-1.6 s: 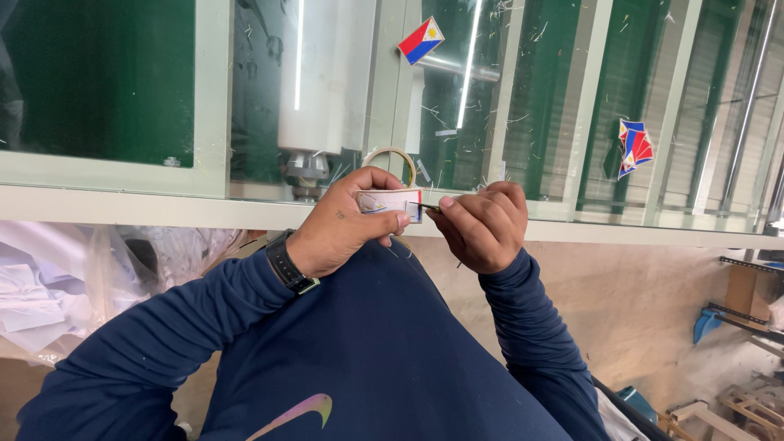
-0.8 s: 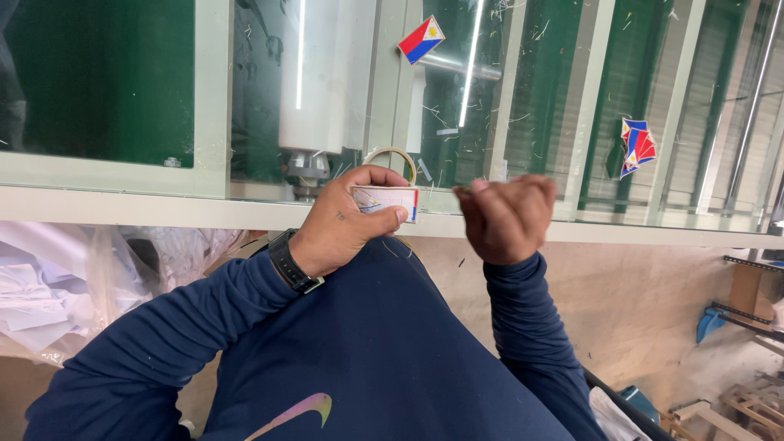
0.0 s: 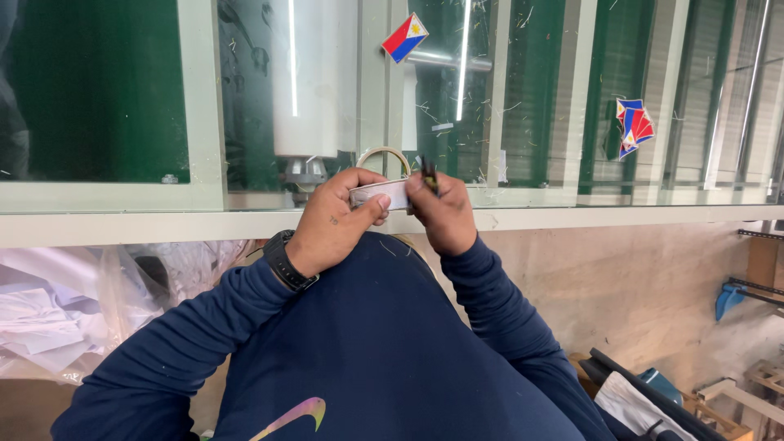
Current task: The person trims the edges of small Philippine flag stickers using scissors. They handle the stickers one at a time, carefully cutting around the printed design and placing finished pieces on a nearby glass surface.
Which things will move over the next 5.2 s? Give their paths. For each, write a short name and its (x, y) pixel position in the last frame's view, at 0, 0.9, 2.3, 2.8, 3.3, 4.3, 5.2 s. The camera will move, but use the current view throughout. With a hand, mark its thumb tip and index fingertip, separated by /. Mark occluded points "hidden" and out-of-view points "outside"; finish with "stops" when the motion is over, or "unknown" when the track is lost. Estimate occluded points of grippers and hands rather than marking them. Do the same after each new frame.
Philippine flag patch: (381, 196) (395, 214) (334, 289) (352, 260) (346, 254) (359, 274) (361, 282)
small black snips: (429, 176) (414, 218) (425, 285) (463, 298) (512, 316) (396, 273) (396, 286)
left hand: (399, 182)/(400, 165) (397, 219)/(394, 217) (352, 290)/(353, 275) (349, 272)/(348, 256) (345, 259)/(343, 244) (363, 280)/(354, 255) (364, 287)/(359, 271)
right hand: (393, 171)/(391, 180) (397, 222)/(403, 219) (418, 294)/(418, 299) unknown

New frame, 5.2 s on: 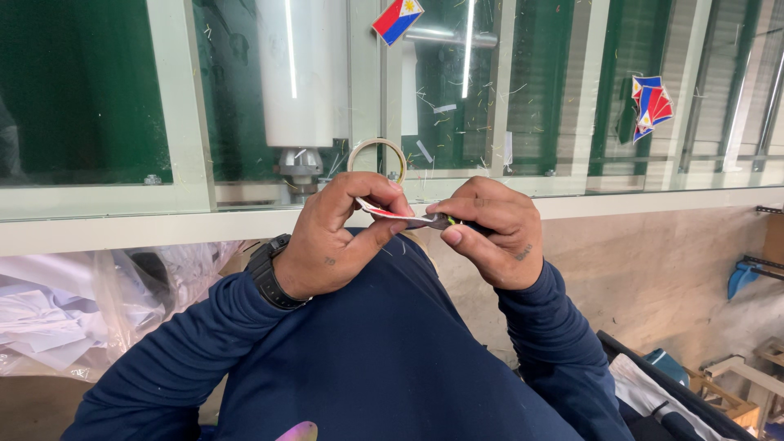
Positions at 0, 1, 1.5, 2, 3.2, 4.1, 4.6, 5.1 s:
Philippine flag patch: (392, 214) (370, 168) (360, 156) (344, 165) (342, 176) (338, 180) (332, 167) outside
small black snips: (448, 222) (460, 152) (411, 154) (400, 178) (392, 168) (385, 180) (389, 159) (732, 327)
left hand: (398, 223)/(390, 194) (349, 161)/(360, 131) (326, 138)/(345, 121) (328, 145)/(322, 153) (337, 171)/(341, 160) (334, 181)/(347, 166) (323, 164)/(331, 153) (330, 110)/(327, 97)
right hand: (445, 232)/(437, 209) (482, 158)/(438, 146) (410, 169)/(389, 155) (368, 180)/(373, 190) (395, 175)/(393, 160) (375, 190)/(377, 171) (377, 172)/(375, 150) (753, 281)/(769, 285)

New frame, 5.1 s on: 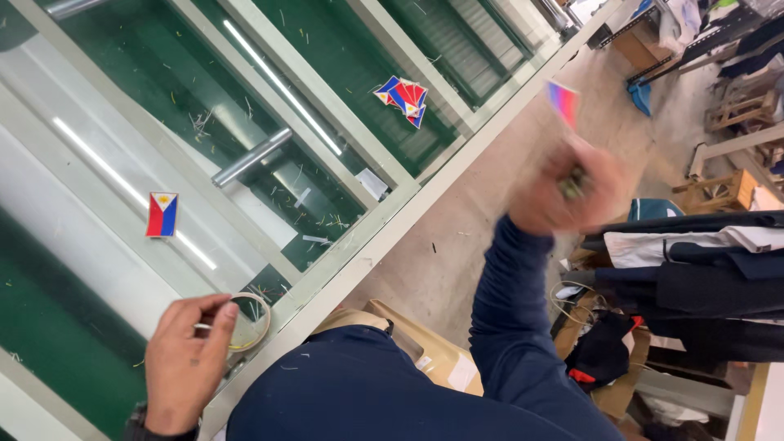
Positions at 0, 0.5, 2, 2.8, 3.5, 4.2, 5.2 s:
Philippine flag patch: (564, 104) (391, 83) hidden hidden hidden hidden hidden
Philippine flag patch: (162, 214) (162, 214) (156, 231) (155, 228) (157, 228) (222, 215) (279, 228)
small black snips: (572, 185) (369, 257) (391, 83) (392, 85) (390, 83) hidden (324, 174)
left hand: (232, 308)/(224, 299) (174, 223)/(135, 218) (172, 255)/(136, 257) (169, 257)/(135, 255) (171, 253)/(140, 257) (215, 232)/(214, 226) (288, 236)/(276, 225)
right hand: (554, 149)/(559, 147) (362, 272)/(360, 246) (382, 83)/(389, 74) (381, 80)/(386, 76) (382, 78)/(387, 75) (328, 120)/(323, 117) (326, 171)/(305, 172)

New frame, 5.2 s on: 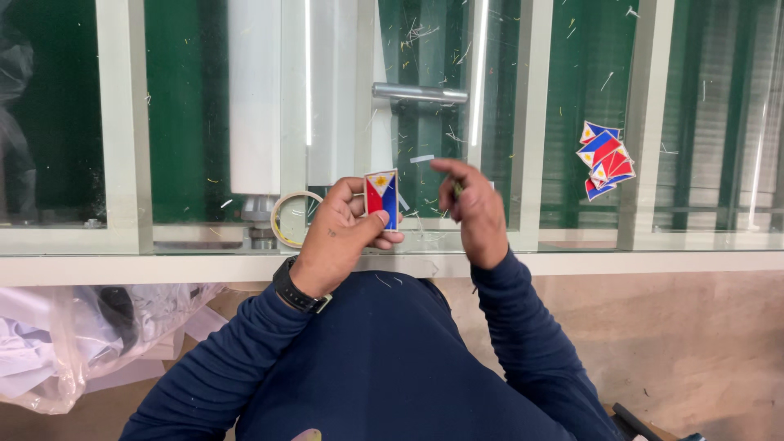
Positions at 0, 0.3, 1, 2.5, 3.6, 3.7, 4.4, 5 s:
Philippine flag patch: (381, 201) (395, 224) (399, 238) (387, 209) (395, 235) (392, 235) (370, 250) (370, 261)
small black snips: (457, 189) (439, 221) (432, 227) (434, 217) (486, 181) (486, 180) (414, 230) (410, 236)
left hand: (382, 212)/(381, 193) (390, 225)/(399, 205) (391, 227)/(411, 224) (379, 209)/(389, 217) (393, 222)/(399, 229) (390, 219)/(400, 227) (380, 222)/(375, 252) (385, 230)/(381, 258)
right hand: (461, 190)/(442, 172) (424, 230)/(446, 206) (422, 235)/(440, 213) (412, 226)/(409, 222) (457, 189)/(452, 193) (465, 187)/(454, 189) (402, 240)/(421, 209) (399, 246)/(413, 218)

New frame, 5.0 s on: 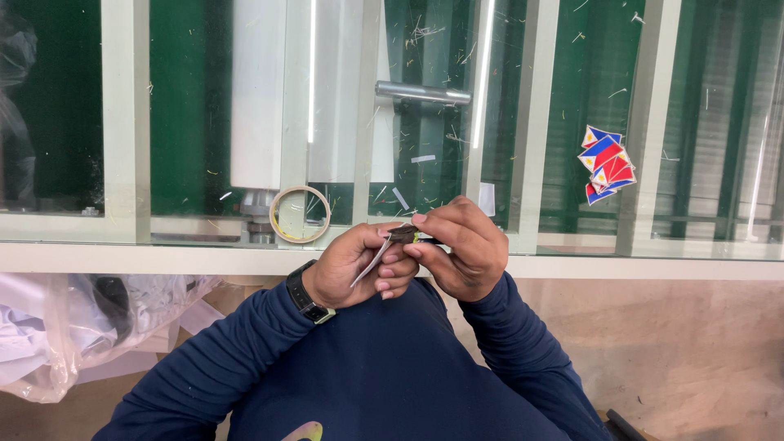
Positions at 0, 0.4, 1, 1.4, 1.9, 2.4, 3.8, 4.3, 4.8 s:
Philippine flag patch: (372, 260) (373, 260) (377, 249) (396, 221) (402, 234) (398, 233) (396, 239) stops
small black snips: (414, 235) (414, 235) (475, 201) (489, 190) (491, 175) (475, 197) (438, 227) stops
left hand: (389, 228)/(384, 257) (387, 230)/(383, 256) (388, 219)/(380, 249) (390, 209)/(393, 219) (400, 221)/(397, 222) (394, 216)/(394, 215) (399, 229)/(391, 216) (403, 231)/(395, 218) (404, 226)/(402, 211)
right hand: (403, 245)/(418, 217) (405, 242)/(419, 218) (493, 219)/(464, 191) (489, 204)/(456, 181) (497, 181)/(452, 171) (511, 173)/(446, 190) (423, 227)/(442, 209) (425, 228)/(446, 210) (433, 225)/(449, 213)

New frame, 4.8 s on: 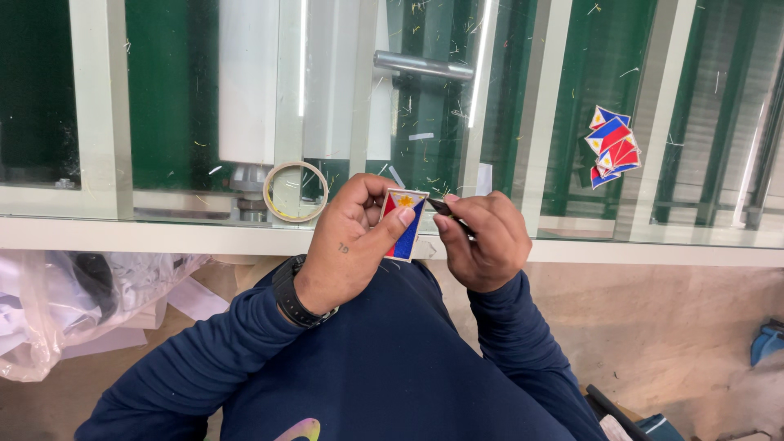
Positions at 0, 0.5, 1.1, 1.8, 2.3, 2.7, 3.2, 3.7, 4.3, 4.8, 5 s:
Philippine flag patch: (402, 224) (404, 222) (405, 220) (410, 217) (406, 205) (406, 205) (406, 210) (403, 202) (404, 202) (408, 202) (409, 206)
small black snips: (447, 212) (442, 207) (439, 207) (445, 204) (442, 200) (441, 199) (440, 199) (434, 198) (432, 198) (438, 198) (436, 204)
left hand: (405, 210)/(403, 193) (400, 205)/(409, 193) (397, 196)/(412, 198) (402, 194)/(418, 194) (396, 188)/(411, 183) (396, 191)/(407, 181) (396, 191)/(409, 185) (390, 188)/(402, 181) (393, 188)/(404, 181) stops
right hand: (436, 209)/(454, 197) (429, 212)/(450, 185) (430, 215)/(446, 189) (439, 206)/(455, 190) (427, 203)/(447, 182) (427, 200)/(447, 180) (427, 200)/(447, 182) (422, 202)/(440, 181) (421, 201)/(439, 182) (426, 201)/(443, 185) (425, 203)/(444, 191)

